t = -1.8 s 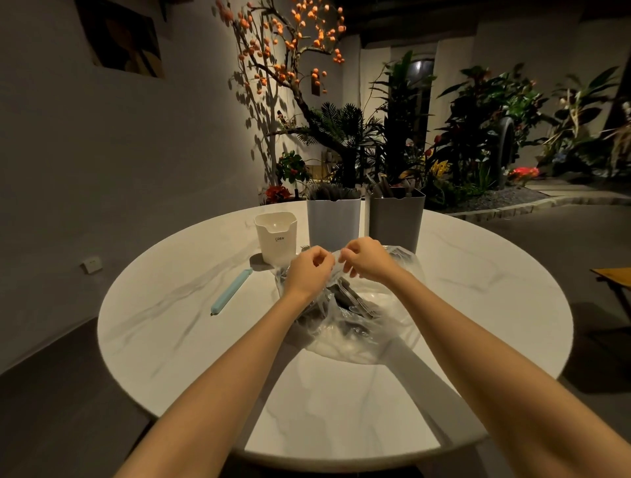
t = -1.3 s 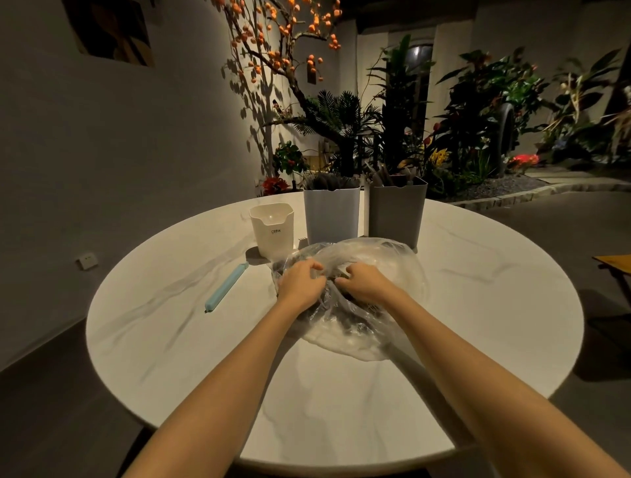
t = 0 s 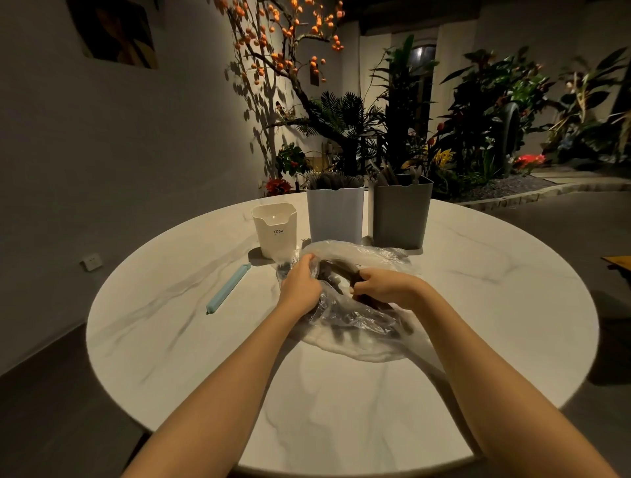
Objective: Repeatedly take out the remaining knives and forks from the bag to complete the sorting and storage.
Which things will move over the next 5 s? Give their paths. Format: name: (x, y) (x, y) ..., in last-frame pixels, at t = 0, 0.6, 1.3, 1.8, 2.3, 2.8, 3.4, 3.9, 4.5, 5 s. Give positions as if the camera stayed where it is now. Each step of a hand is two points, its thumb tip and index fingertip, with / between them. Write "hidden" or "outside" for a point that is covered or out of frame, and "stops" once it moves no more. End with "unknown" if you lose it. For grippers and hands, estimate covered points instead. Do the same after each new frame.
clear plastic bag: (351, 306) (354, 303) (351, 302) (356, 313) (351, 311) (358, 323) stops
small bunch of dark plastic knives: (351, 280) (361, 279) (361, 278) (366, 264) (382, 245) (383, 239) (379, 246) (373, 261) (363, 265) (361, 263)
small clear plastic utensil: hidden hidden hidden hidden hidden hidden hidden (352, 258) (330, 254) (314, 249)
left hand: (310, 279)/(314, 254) (309, 265)/(303, 249) (309, 258)/(309, 245) (326, 252)/(339, 254) (356, 264)/(361, 277) (355, 269)/(367, 278) (353, 266)/(361, 278) (331, 266)/(340, 263) (308, 239)/(327, 242) (314, 233)/(331, 242)
right hand: (352, 288)/(352, 292) (352, 285)/(360, 294) (347, 281)/(347, 293) (348, 250)/(339, 262) (384, 215)/(367, 217) (387, 219)/(372, 221) (385, 225)/(371, 227) (375, 235)/(360, 238) (352, 245)/(334, 250) (336, 245)/(336, 263)

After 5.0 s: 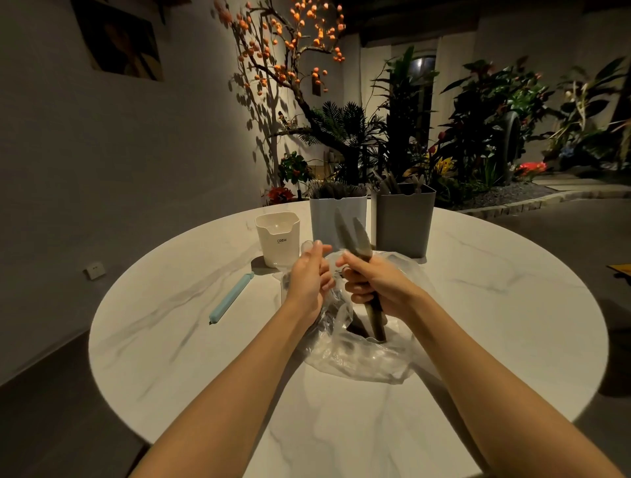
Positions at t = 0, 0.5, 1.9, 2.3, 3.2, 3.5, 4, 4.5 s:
small bunch of dark plastic knives: (365, 273) (362, 275) (388, 221) (417, 184) (404, 175) hidden hidden hidden
small clear plastic utensil: (317, 258) (324, 257) (342, 224) (353, 199) (371, 185) (368, 183) (364, 183) (362, 182)
left hand: (317, 242)/(334, 252) (326, 245)/(339, 251) (348, 220)/(357, 228) (356, 196)/(364, 207) (374, 182)/(383, 191) (370, 180)/(380, 192) (365, 181)/(375, 193) (365, 184)/(373, 191)
right hand: (340, 255)/(340, 273) (337, 259)/(334, 278) (381, 206)/(370, 231) (397, 184)/(392, 199) (388, 172)/(401, 174) (395, 170)/(401, 144) (379, 178)/(381, 160) (378, 183)/(378, 171)

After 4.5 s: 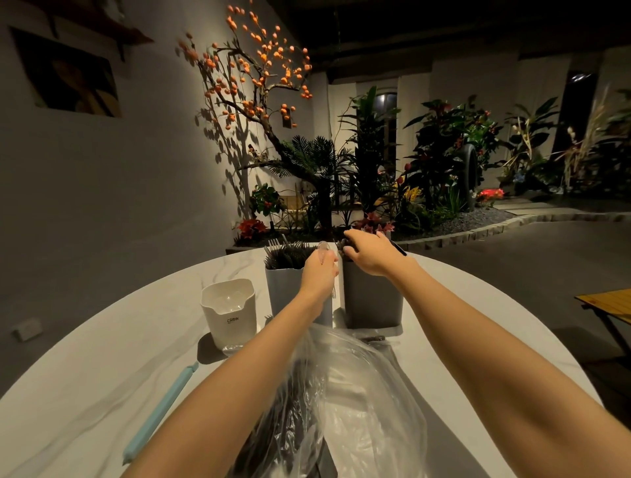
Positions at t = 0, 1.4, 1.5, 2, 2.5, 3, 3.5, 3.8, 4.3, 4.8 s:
clear plastic bag: (343, 409) (343, 409) (343, 409) (343, 409) (343, 409) (343, 409) (343, 409) (343, 409) (343, 409) (330, 389)
small clear plastic utensil: (324, 249) (253, 281) (249, 281) (238, 273) (230, 289) hidden hidden hidden hidden hidden
left hand: (328, 250)/(338, 259) (244, 279)/(250, 284) (240, 277)/(245, 284) (205, 280)/(215, 279) (198, 289)/(210, 286) (202, 292)/(212, 285) (228, 271)/(238, 278) (249, 284)/(261, 295) (287, 334)/(291, 341) (281, 375)/(259, 380)
right hand: (343, 245)/(343, 230) (248, 270)/(250, 271) (245, 269)/(247, 271) (245, 259)/(243, 261) (236, 283)/(232, 285) (235, 290)/(232, 283) (237, 272)/(241, 274) (268, 280)/(266, 293) (296, 315)/(299, 343) (317, 370)/(314, 395)

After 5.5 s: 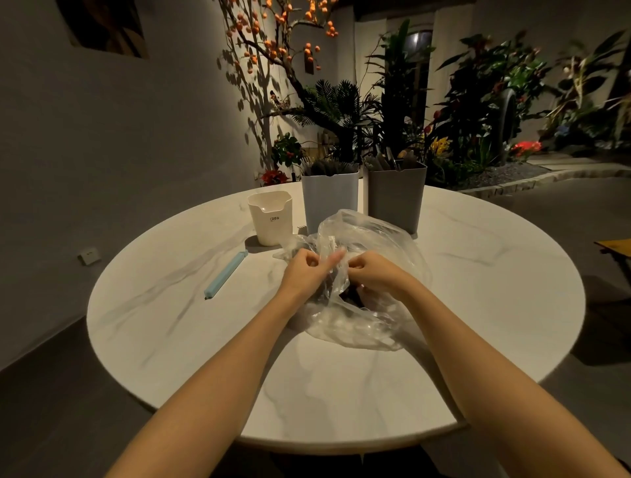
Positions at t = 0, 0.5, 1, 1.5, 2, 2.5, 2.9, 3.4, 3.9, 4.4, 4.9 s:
large bunch of dark plastic knives: hidden hidden (347, 282) (350, 280) (359, 268) (367, 271) (364, 267) (360, 267) (361, 274) (368, 252) (362, 250)
left hand: (341, 250)/(326, 265) (305, 269)/(330, 258) (332, 300)/(321, 251) (335, 306)/(319, 259) (338, 272)/(329, 253) (329, 270)/(314, 243) (314, 269)/(304, 231) (306, 264)/(304, 236) (308, 272)/(305, 233) (315, 243)/(322, 242) (337, 237)/(350, 251)
right hand: (341, 270)/(345, 284) (342, 284)/(348, 285) (344, 278)/(349, 275) (343, 274)/(352, 275) (350, 269)/(347, 277) (364, 270)/(364, 280) (372, 269)/(363, 273) (369, 277)/(358, 283) (356, 287)/(351, 285) (358, 260)/(351, 268) (347, 251)/(340, 256)

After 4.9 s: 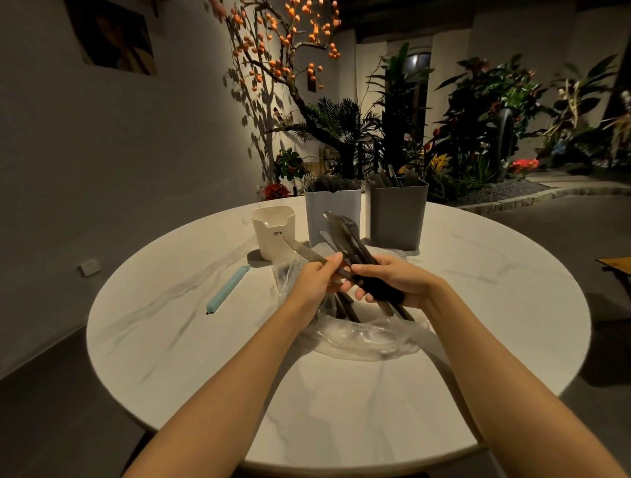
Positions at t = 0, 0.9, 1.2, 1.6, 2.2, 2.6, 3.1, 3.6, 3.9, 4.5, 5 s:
large bunch of dark plastic knives: (365, 266) (374, 261) (391, 248) (400, 248) (402, 248) (383, 252) (370, 253) (358, 256) (355, 254) (353, 264) (341, 263)
left hand: (340, 253)/(353, 267) (302, 243)/(324, 246) (298, 240)/(312, 247) (295, 228)/(337, 243) (341, 269)/(358, 278) (347, 262)/(354, 270) (360, 240)/(362, 254) (355, 239)/(360, 256) (342, 235)/(351, 244) (347, 239)/(363, 247) (331, 239)/(340, 246)
right hand: (350, 267)/(343, 271) (356, 267)/(355, 270) (367, 247)/(363, 251) (384, 241)/(382, 256) (378, 243)/(380, 255) (366, 244)/(368, 258) (358, 248)/(349, 263) (353, 249)/(346, 261) (351, 246)/(345, 257) (344, 258)/(336, 269) (356, 251)/(345, 264)

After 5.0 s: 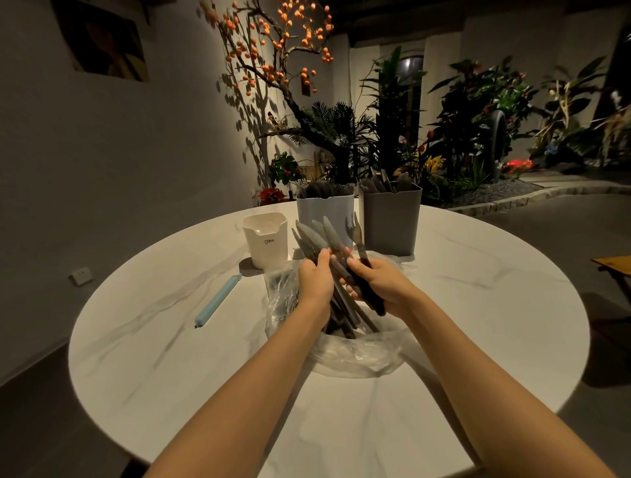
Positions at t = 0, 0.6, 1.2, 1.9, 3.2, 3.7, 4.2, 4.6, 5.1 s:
large bunch of dark plastic knives: (333, 272) (342, 272) (331, 248) (334, 219) (352, 178) (352, 162) (370, 163) (376, 173) hidden
dark plastic fork: (361, 252) (354, 253) (367, 244) (380, 243) (406, 186) (416, 191) (416, 197) (413, 200) (409, 193)
left hand: (323, 247)/(332, 254) (331, 246)/(346, 256) (319, 223)/(333, 232) (334, 202)/(342, 215) (356, 172)/(362, 183) (352, 149)/(357, 164) (383, 161)/(373, 178) (398, 178)/(367, 146) (390, 179)/(388, 163)
right hand: (348, 259)/(337, 273) (345, 263)/(334, 273) (352, 242)/(340, 260) (370, 234)/(352, 232) (401, 191)/(386, 203) (415, 189)/(396, 204) (415, 197)/(396, 210) (409, 198)/(392, 213) (398, 188)/(397, 205)

